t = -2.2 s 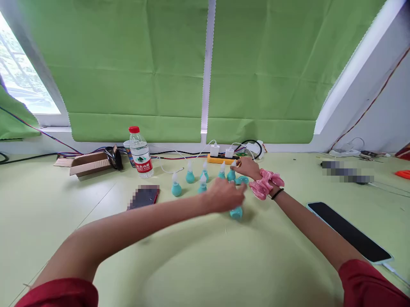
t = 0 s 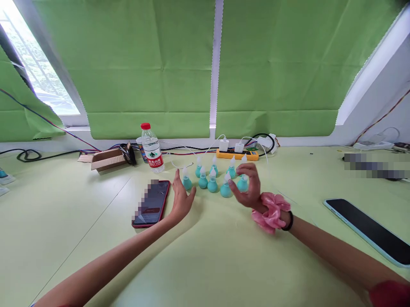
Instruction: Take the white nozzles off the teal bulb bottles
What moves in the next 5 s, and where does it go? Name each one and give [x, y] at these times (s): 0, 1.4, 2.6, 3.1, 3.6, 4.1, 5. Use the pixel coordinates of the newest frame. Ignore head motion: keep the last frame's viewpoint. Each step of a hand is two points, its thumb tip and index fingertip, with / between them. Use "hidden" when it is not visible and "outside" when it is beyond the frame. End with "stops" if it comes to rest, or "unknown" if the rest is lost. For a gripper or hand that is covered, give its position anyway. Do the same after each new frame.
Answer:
teal bulb bottle: [187, 183] [199, 223] [199, 223] [200, 225] stops
white pointed nozzle tip: [185, 172] [211, 206] [206, 208] [207, 210] stops
translucent nozzle collar: [186, 177] [207, 211] [201, 207] stops
left hand: [193, 187]/[179, 169] [209, 214]/[210, 212] [207, 210]/[207, 217] [203, 208]/[205, 218] [206, 209]/[205, 218] stops
right hand: [231, 182]/[235, 174] [210, 199]/[216, 210] [212, 212]/[208, 208] [210, 211]/[206, 209] [211, 210]/[208, 210] stops

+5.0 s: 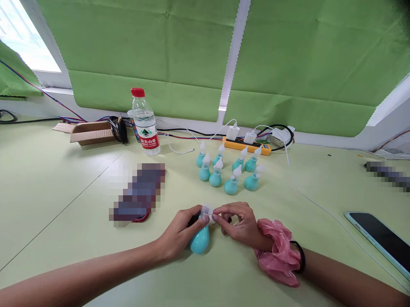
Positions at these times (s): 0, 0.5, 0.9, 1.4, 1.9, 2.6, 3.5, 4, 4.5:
teal bulb bottle: [200, 239] [200, 240] [200, 237] [201, 239] [201, 240] [191, 227] [204, 248] [206, 249] [205, 254]
translucent nozzle collar: [206, 211] [206, 212] [205, 210] [206, 211] [206, 212] [197, 202] [219, 245] [220, 246] [226, 235]
left hand: [210, 216]/[207, 227] [210, 216]/[206, 228] [209, 214]/[209, 224] [211, 217]/[212, 223] [211, 217]/[208, 226] [201, 207]/[199, 217] [221, 258]/[213, 249] [220, 263]/[217, 253] [219, 266]/[226, 246]
right hand: [214, 216]/[212, 219] [217, 214]/[215, 217] [215, 214]/[210, 217] [214, 215]/[210, 220] [217, 214]/[215, 218] [215, 210]/[213, 212] [215, 239]/[224, 251] [214, 230]/[231, 245] [224, 214]/[230, 240]

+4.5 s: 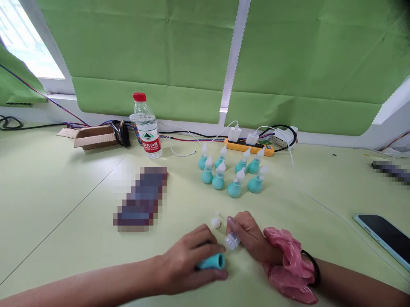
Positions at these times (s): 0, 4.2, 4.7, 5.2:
teal bulb bottle: [210, 263] [204, 208] stops
translucent nozzle collar: [232, 241] [226, 205] [227, 212] [237, 208]
right hand: [229, 220]/[236, 246] [224, 210]/[225, 202] [225, 214]/[228, 206] [234, 212]/[234, 205]

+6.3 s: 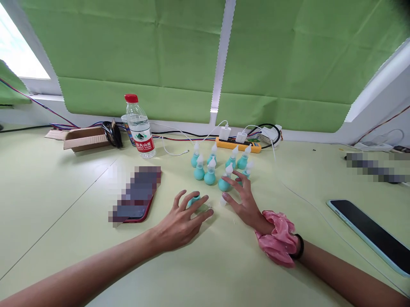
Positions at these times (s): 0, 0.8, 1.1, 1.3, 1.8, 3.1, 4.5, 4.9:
teal bulb bottle: [225, 183] [227, 223] [227, 222] [228, 223] [227, 233] [224, 233] stops
white pointed nozzle tip: [229, 169] [203, 215] [202, 215] [204, 215] [199, 227] [200, 215] [200, 215] hidden
left hand: [198, 220]/[213, 214] [200, 222]/[202, 215] [197, 217]/[200, 216] [197, 217]/[197, 222] [199, 228]/[195, 232] [198, 220]/[202, 219] stops
right hand: [225, 193]/[222, 179] [228, 232]/[224, 236] [224, 234]/[224, 238] [220, 230]/[224, 234] [217, 243]/[224, 245] [214, 244]/[213, 237] [211, 242]/[210, 236] [211, 240]/[209, 235]

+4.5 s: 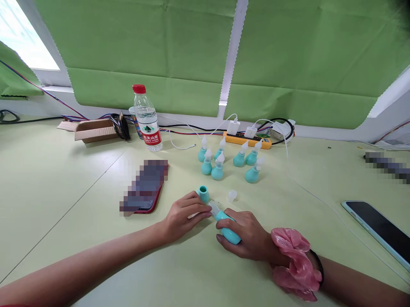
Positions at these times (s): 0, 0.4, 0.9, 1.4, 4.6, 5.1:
teal bulb bottle: [229, 229] [229, 228] [229, 230] [228, 230] [239, 235] [237, 236]
white pointed nozzle tip: [208, 209] hidden hidden hidden [196, 220] [196, 220]
left hand: [209, 215]/[213, 213] [204, 219]/[212, 215] [206, 216]/[209, 213] [203, 210]/[204, 210] unknown
right hand: [220, 237]/[218, 231] [219, 235]/[218, 229] [219, 239]/[219, 231] [220, 238]/[219, 232] [231, 246]/[230, 240] [228, 246]/[227, 240]

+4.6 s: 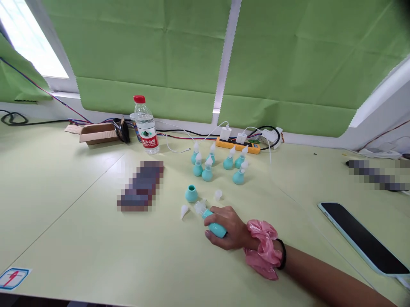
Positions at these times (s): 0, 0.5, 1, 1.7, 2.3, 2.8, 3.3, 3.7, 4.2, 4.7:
right hand: [208, 233]/[207, 228] [205, 233]/[205, 228] [208, 228]/[205, 231] [204, 227]/[198, 224] [206, 225]/[202, 225] [206, 225]/[201, 225] [205, 227]/[202, 228] [206, 227]/[203, 228] [205, 224]/[202, 222] [209, 223]/[203, 225]

